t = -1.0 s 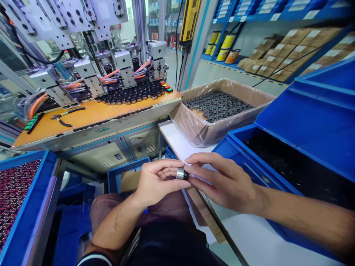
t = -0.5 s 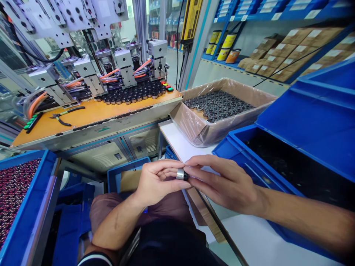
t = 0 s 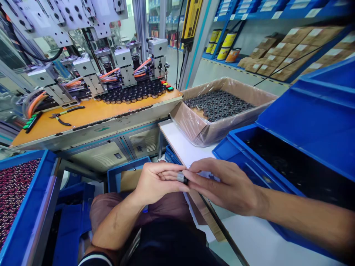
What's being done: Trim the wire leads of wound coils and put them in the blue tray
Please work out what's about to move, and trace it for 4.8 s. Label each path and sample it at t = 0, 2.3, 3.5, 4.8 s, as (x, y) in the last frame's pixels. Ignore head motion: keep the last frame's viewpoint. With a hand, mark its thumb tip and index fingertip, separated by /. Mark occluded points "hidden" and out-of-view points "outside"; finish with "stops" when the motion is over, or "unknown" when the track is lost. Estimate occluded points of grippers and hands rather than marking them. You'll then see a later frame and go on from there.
silver metal ring housing: hidden (173, 167) (182, 171) (190, 171)
left hand: (192, 197)/(185, 170) (185, 184)/(177, 161) (194, 188)/(187, 164) (185, 171)/(189, 159)

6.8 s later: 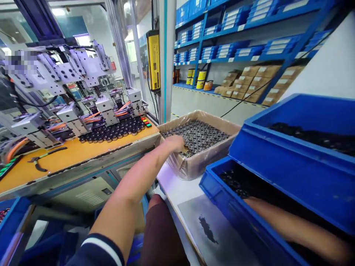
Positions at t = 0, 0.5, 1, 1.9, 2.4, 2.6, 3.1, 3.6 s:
silver metal ring housing: hidden hidden (134, 201) (155, 237) (154, 237) (154, 239) (154, 241) (154, 242)
left hand: (187, 148)/(183, 145) (186, 155)/(187, 150) (143, 216)/(137, 191) (165, 262)/(160, 226) (163, 262)/(156, 225) (164, 264)/(157, 226) outside/(156, 228) outside/(156, 231)

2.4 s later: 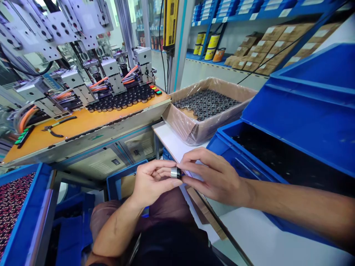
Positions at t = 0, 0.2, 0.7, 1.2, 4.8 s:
left hand: (184, 187)/(176, 165) (184, 188)/(176, 165) (183, 191)/(175, 167) (183, 193)/(176, 169) (156, 187)/(152, 168)

